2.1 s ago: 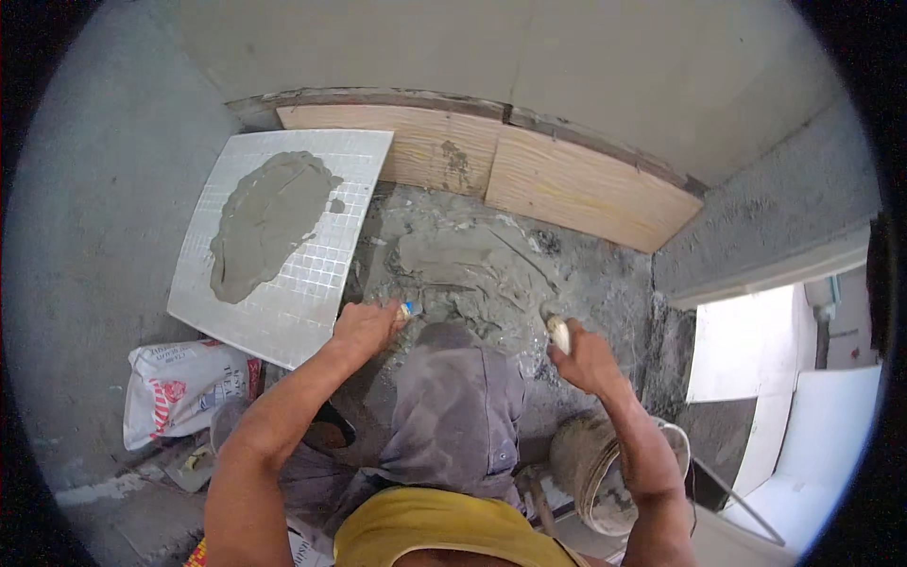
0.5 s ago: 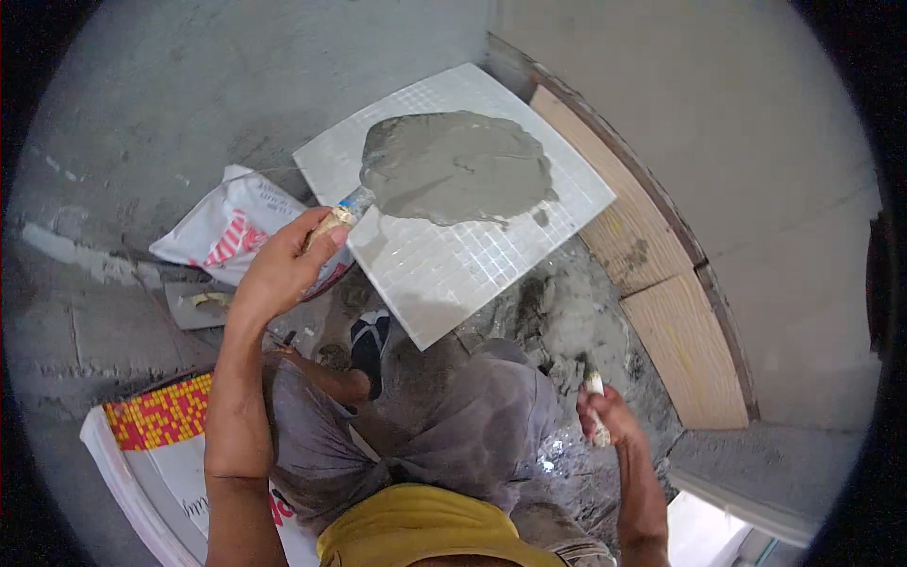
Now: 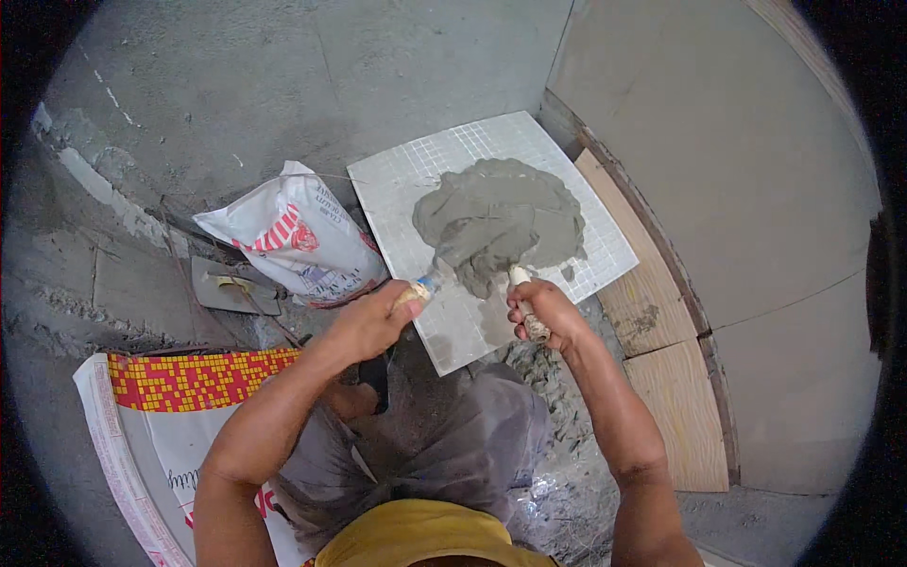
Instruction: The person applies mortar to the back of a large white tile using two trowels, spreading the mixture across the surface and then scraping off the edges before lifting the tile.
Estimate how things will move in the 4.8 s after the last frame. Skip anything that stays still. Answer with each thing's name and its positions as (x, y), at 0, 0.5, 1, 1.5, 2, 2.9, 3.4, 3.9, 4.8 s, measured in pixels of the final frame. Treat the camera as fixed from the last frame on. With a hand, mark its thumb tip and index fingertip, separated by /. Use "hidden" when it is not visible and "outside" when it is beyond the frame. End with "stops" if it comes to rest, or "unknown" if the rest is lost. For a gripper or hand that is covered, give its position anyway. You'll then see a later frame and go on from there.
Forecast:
pointed trowel with blue-collared wooden handle: (438, 272) (433, 238) (401, 231) (423, 246) (402, 245) (401, 247) (409, 243) (405, 248) (402, 251)
trowel with pale wooden handle: (513, 269) (550, 256) (544, 252) (521, 281) (532, 298) (546, 301) (537, 289) (572, 309) (576, 321)
left hand: (416, 304)/(408, 285) (431, 266)/(427, 268) (419, 274)/(409, 266) (435, 288)/(430, 282) (424, 286)/(419, 277) (423, 285)/(424, 278) (426, 286)/(426, 280) (419, 283)/(419, 281) (416, 280)/(416, 277)
right hand: (513, 290)/(514, 298) (540, 278)/(544, 282) (542, 277)/(545, 280) (542, 322)/(556, 302) (573, 324)/(581, 305) (559, 314)/(583, 314) (563, 304)/(571, 327) (590, 322)/(600, 341) (591, 341)/(599, 337)

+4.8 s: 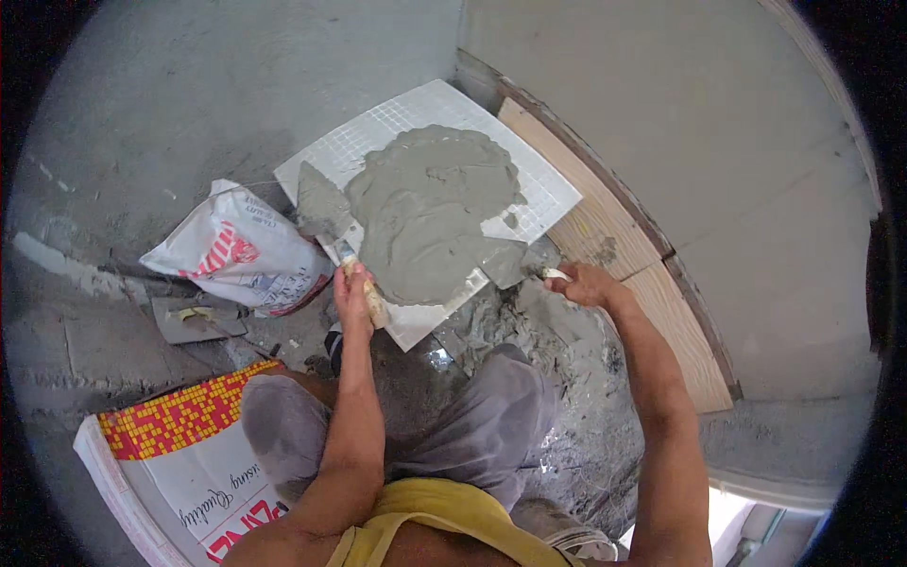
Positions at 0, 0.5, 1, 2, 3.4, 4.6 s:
trowel with pale wooden handle: (527, 269) (594, 351) (581, 433) (555, 416) (536, 204) (546, 221)
right hand: (547, 285)/(556, 280) (591, 374)/(598, 370) (579, 460)/(590, 457) (536, 431)/(533, 437) (548, 220)/(563, 223) (555, 236)/(552, 253)

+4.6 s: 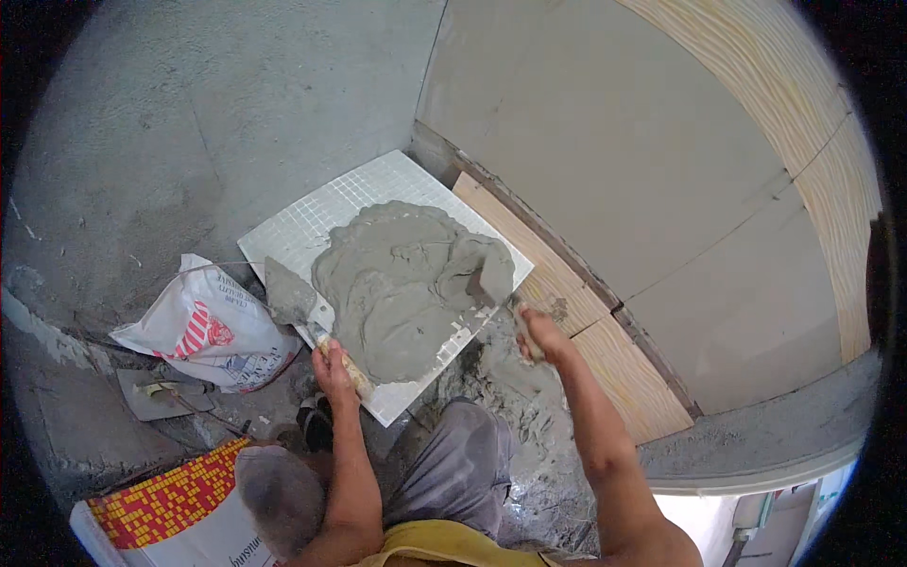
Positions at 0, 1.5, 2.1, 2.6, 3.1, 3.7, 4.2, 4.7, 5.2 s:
trowel with pale wooden handle: (507, 295) (426, 346) (401, 268) (511, 360) (557, 455) (519, 438) (550, 434) (450, 238) (430, 189)
right hand: (517, 308)/(514, 323) (458, 349)/(454, 333) (415, 273)/(424, 277) (532, 388)/(540, 370) (547, 476)/(556, 473) (511, 452)/(509, 459) (550, 450)/(547, 459) (474, 254)/(476, 270) (437, 208)/(450, 203)

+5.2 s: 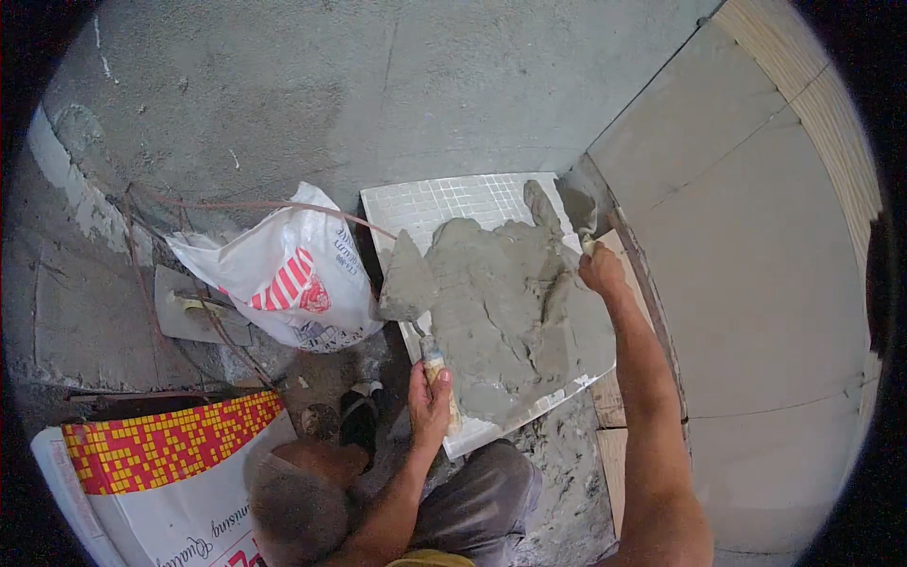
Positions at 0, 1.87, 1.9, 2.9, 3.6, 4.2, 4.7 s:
trowel with pale wooden handle: (582, 231) (572, 238) (569, 233) (571, 335) (482, 306) (505, 281) (535, 241)
right hand: (582, 254)/(593, 254) (577, 238)/(568, 248) (573, 237)/(563, 247) (585, 350)/(573, 357) (507, 319)/(508, 320) (533, 296)/(534, 277) (550, 244)/(565, 258)

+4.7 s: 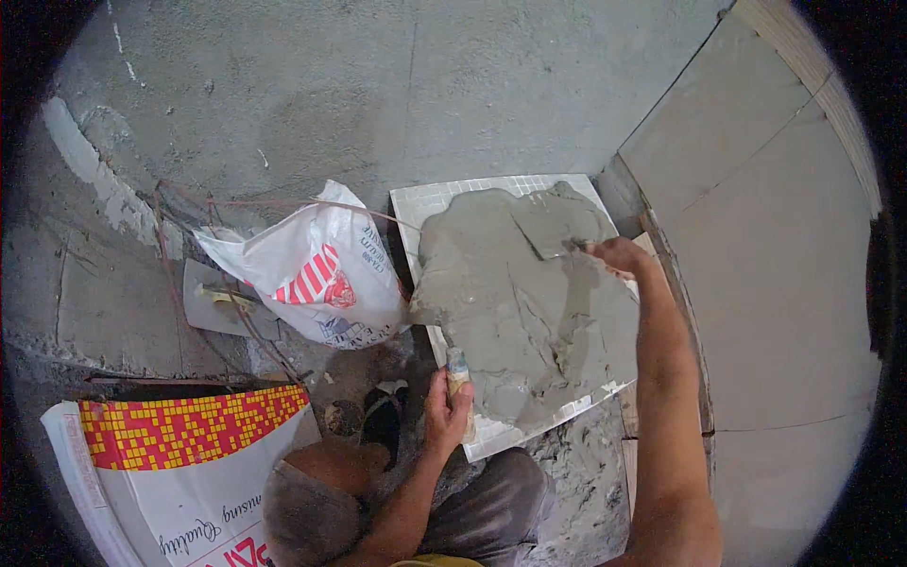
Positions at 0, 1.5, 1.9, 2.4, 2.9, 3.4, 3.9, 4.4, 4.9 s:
trowel with pale wooden handle: (570, 242) (578, 325) (561, 236) (590, 230) (595, 225) (598, 230) (559, 231) (578, 246) (592, 295)
left hand: (468, 385)/(457, 366) (467, 381)/(459, 371) (470, 386)/(459, 370) (468, 386)/(460, 370) (471, 387)/(460, 371) (475, 386)/(465, 371) (458, 386)/(447, 372) (459, 384)/(454, 375) (445, 381)/(438, 371)
right hand: (585, 245)/(599, 261) (605, 334)/(610, 313) (579, 238)/(590, 232) (607, 235)/(623, 241) (606, 226)/(625, 238) (614, 232)/(622, 253) (549, 222)/(546, 226) (579, 226)/(577, 226) (587, 272)/(586, 278)

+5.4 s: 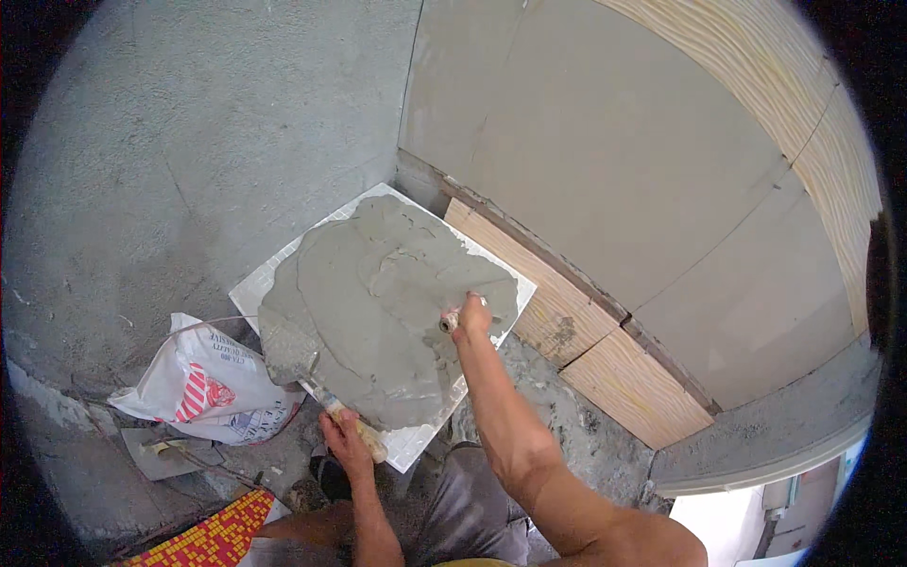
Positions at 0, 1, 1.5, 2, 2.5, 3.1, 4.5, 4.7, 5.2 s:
trowel with pale wooden handle: (469, 303) (420, 270) (402, 248) (414, 242) (379, 233) (368, 227) (325, 261) (317, 274) (299, 292)
left hand: (344, 413)/(341, 409) (351, 416)/(346, 410) (352, 415)/(345, 409) stops
right hand: (472, 290)/(462, 295) (428, 282)/(437, 288) (417, 269)/(430, 267) (427, 268)/(433, 263) (393, 251)/(403, 250) (396, 235)/(398, 227) (340, 275)/(354, 273) (331, 282)/(349, 277) (318, 302)/(327, 289)

